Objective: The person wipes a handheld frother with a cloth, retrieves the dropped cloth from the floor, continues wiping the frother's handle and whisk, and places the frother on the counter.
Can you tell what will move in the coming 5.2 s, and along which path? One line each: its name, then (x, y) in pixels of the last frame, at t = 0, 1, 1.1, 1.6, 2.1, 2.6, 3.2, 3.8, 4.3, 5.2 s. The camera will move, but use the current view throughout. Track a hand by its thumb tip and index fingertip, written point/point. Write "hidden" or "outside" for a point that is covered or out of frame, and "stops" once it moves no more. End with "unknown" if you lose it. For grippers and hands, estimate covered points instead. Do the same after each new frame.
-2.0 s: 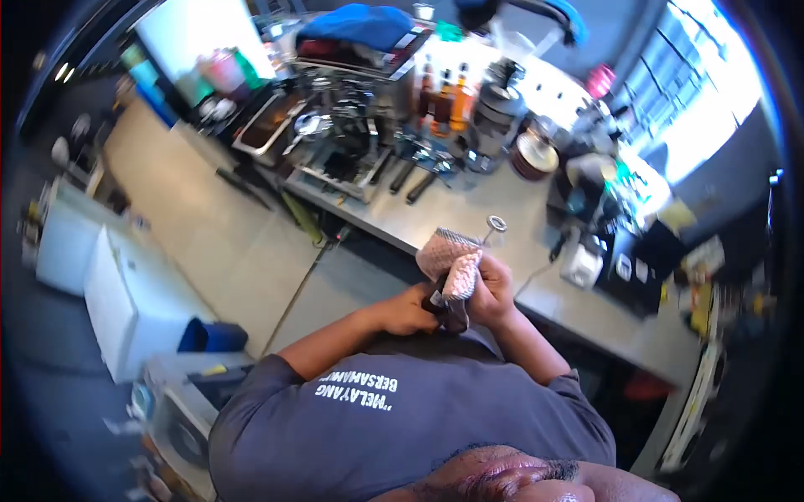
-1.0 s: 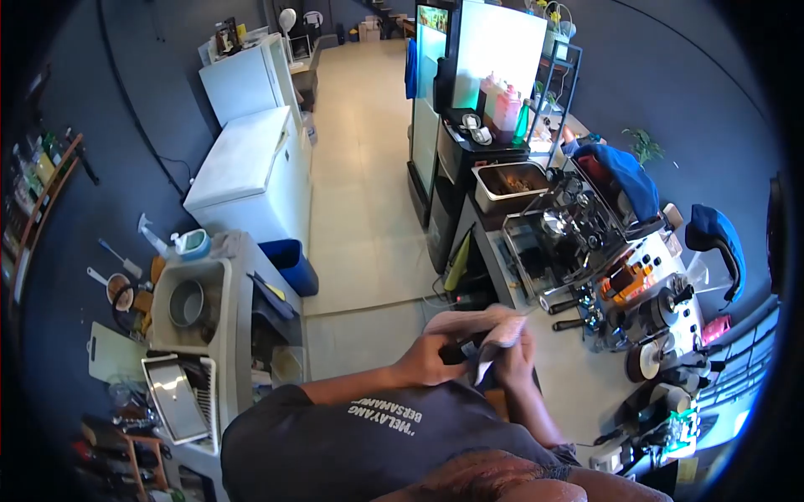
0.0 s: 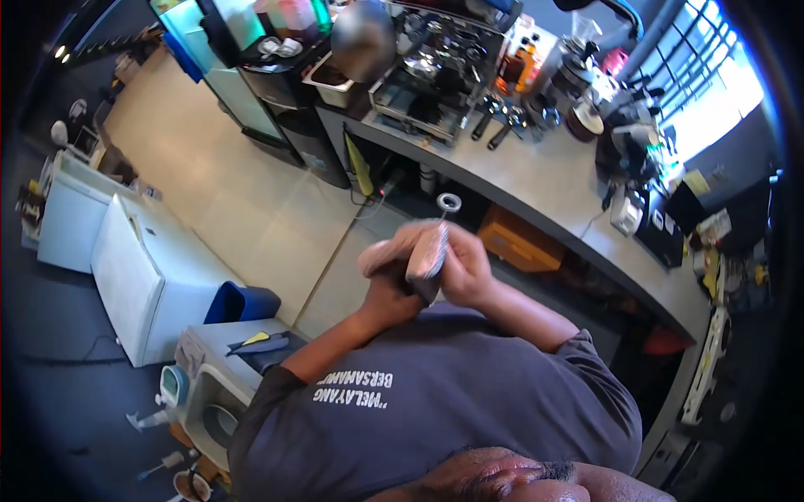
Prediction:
black handheld milk frother: (410, 279) (620, 295) (625, 292) (636, 242) (633, 200) (670, 222) (658, 231) (587, 233) (587, 267) (616, 415)
pink and grey cloth: (412, 254) (664, 279) (665, 276) (675, 223) (672, 179) (696, 211) (679, 218) (617, 206) (629, 251) (641, 421)
left hand: (434, 290)/(431, 257) (629, 305)/(631, 287) (633, 303)/(637, 284) (641, 256)/(645, 240) (637, 214)/(642, 201) (673, 236)/(678, 223) (665, 243)/(664, 231) (600, 248)/(601, 227) (595, 286)/(601, 262) (610, 426)/(626, 412)
right hand: (432, 244)/(407, 240) (669, 276)/(666, 264) (671, 276)/(667, 264) (681, 227)/(677, 214) (678, 186)/(674, 174) (700, 216)/(697, 205) (682, 220)/(679, 209) (629, 208)/(621, 195) (640, 256)/(632, 241) (646, 426)/(643, 417)

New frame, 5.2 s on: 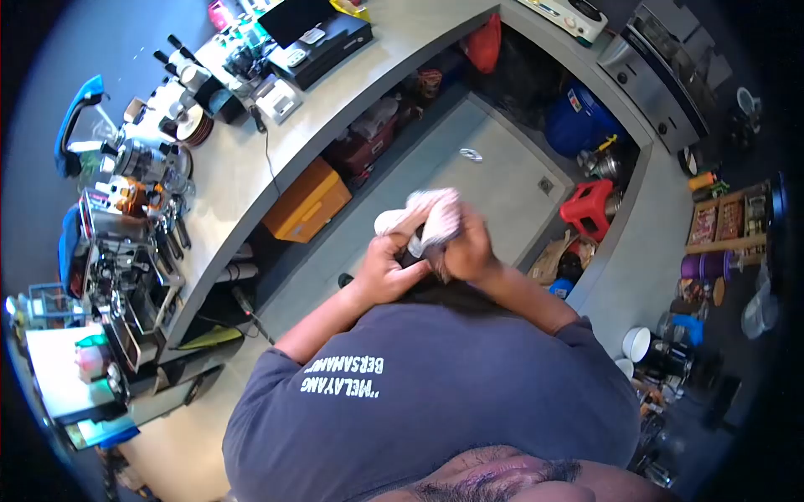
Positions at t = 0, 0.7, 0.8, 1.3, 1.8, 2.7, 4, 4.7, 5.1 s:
black handheld milk frother: (416, 246) (225, 269) (197, 291) (149, 284) (142, 250) (161, 150) (159, 151) (209, 105) (182, 167)
pink and grey cloth: (427, 221) (236, 285) (217, 303) (163, 287) (165, 257) (207, 148) (170, 192) (195, 134) (191, 163)
left hand: (430, 261)/(429, 218) (218, 277)/(222, 282) (197, 280)/(205, 276) (139, 277)/(151, 277) (114, 247)/(128, 239) (142, 149)/(153, 144) (155, 157)/(161, 147) (188, 143)/(214, 135) (173, 173)/(196, 160)
right hand: (445, 211)/(424, 212) (231, 281)/(229, 286) (212, 299)/(211, 301) (156, 289)/(164, 285) (159, 244)/(156, 248) (206, 138)/(201, 140) (171, 170)/(176, 163) (197, 150)/(195, 132) (197, 178)/(194, 159)

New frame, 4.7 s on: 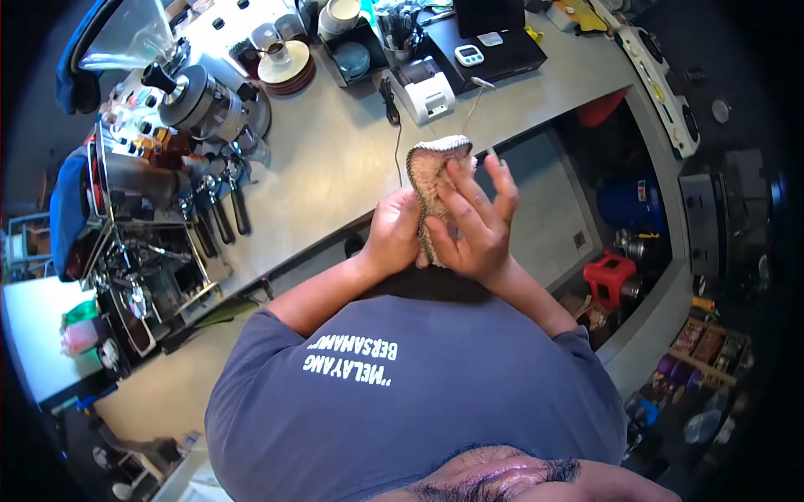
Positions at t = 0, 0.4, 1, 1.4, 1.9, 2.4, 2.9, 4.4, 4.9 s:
black handheld milk frother: (467, 141) (385, 224) (302, 404) (284, 444) (310, 460) (283, 438) (273, 434) (264, 428) (263, 412)
pink and grey cloth: (436, 186) (403, 222) (295, 417) (268, 475) (287, 501) (317, 465) (307, 488) (296, 482) (304, 460)
left hand: (412, 189)/(449, 188) (383, 244)/(400, 211) (290, 408)/(303, 342) (287, 466)/(270, 416) (314, 469)/(313, 448) (289, 457)/(282, 427) (281, 451)/(268, 425) (270, 445)/(260, 419) (262, 428)/(271, 405)
right hand: (433, 217)/(441, 185) (418, 260)/(407, 215) (324, 434)/(288, 407) (284, 483)/(256, 466) outside/(283, 494) (327, 462)/(302, 456) (321, 477)/(279, 488) (305, 474)/(270, 477) (319, 461)/(312, 452)

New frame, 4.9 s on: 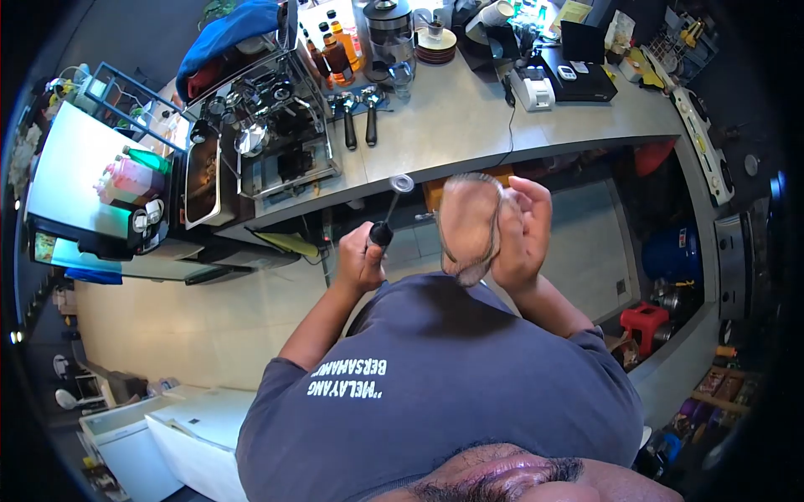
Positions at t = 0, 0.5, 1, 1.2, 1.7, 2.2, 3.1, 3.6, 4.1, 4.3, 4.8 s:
black handheld milk frother: (381, 235) (426, 133) (468, 44) (468, 34) (416, 77) (358, 175) (552, 200) (582, 254) (575, 244) (565, 238) (502, 237)
pink and grey cloth: (469, 226) (454, 95) (494, 47) (494, 33) (450, 103) (384, 211) (538, 215) (600, 245) (581, 256) (570, 253) (530, 194)
left hand: (378, 244)/(383, 242) (428, 127)/(453, 115) (521, 86)/(492, 57) (492, 46)/(495, 37) (424, 93)/(398, 66) (345, 165)/(364, 159) (497, 240)/(494, 237) (580, 276)/(585, 233) (591, 265)/(591, 251) (578, 255)/(579, 242) (510, 255)/(520, 229)
right hand: (498, 211)/(502, 185) (471, 146)/(464, 96) (515, 95)/(484, 64) (519, 91)/(495, 45) (448, 117)/(442, 98) (378, 223)/(365, 196) (555, 209)/(536, 191) (608, 243)/(608, 219) (589, 250)/(590, 215) (572, 248)/(568, 237) (540, 201)/(527, 190)

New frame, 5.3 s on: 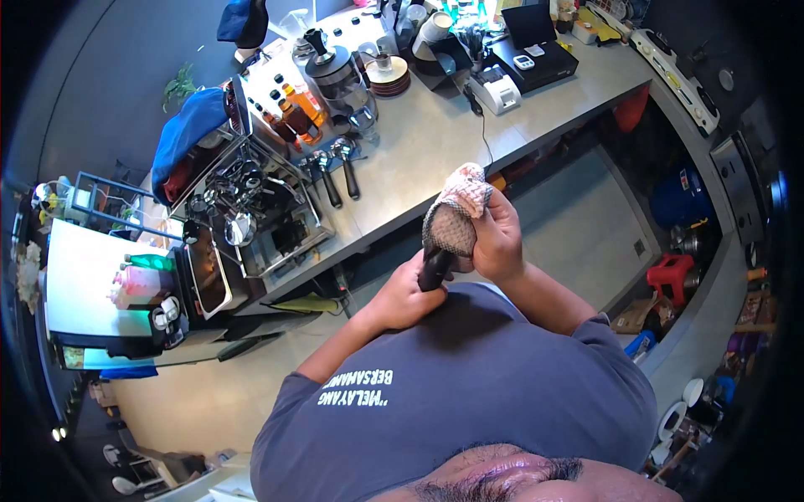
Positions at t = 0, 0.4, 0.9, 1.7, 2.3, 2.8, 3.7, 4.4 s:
black handheld milk frother: (437, 262) (436, 229) (446, 154) (483, 65) (439, 118) (319, 264) (571, 307) (569, 363)
pink and grey cloth: (457, 211) (455, 178) (441, 115) (490, 64) (463, 122) (366, 256) (572, 340) (569, 344)
left hand: (445, 292)/(451, 270) (434, 265)/(440, 241) (457, 164)/(455, 148) (489, 85)/(457, 61) (411, 89)/(431, 108) (270, 239)/(286, 257) (605, 320)/(585, 315) (564, 347)/(552, 347)
right hand: (467, 205)/(452, 200) (468, 164)/(450, 154) (454, 107)/(435, 102) (484, 86)/(473, 67) (464, 148)/(453, 143) (366, 288)/(356, 271) (554, 356)/(550, 339) (567, 334)/(583, 303)

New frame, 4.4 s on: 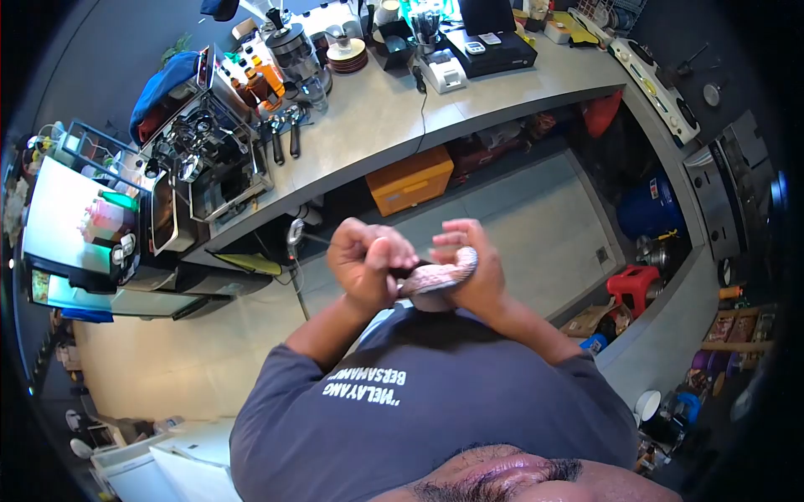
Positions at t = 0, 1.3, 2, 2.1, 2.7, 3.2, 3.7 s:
black handheld milk frother: (396, 267) (202, 214) (301, 153) (341, 134) (438, 92) (391, 70) (358, 60)
pink and grey cloth: (437, 279) (226, 239) (319, 190) (353, 184) (449, 120) (409, 85) (380, 69)
left hand: (378, 239)/(376, 245) (178, 183)/(185, 190) (292, 114)/(290, 105) (350, 108)/(345, 105) (449, 88)/(449, 81) (403, 71)/(404, 64) (369, 60)/(368, 53)
right hand: (435, 266)/(453, 234) (220, 232)/(227, 228) (317, 187)/(316, 177) (351, 172)/(342, 162) (441, 120)/(429, 98) (414, 66)/(406, 81) (392, 51)/(382, 63)

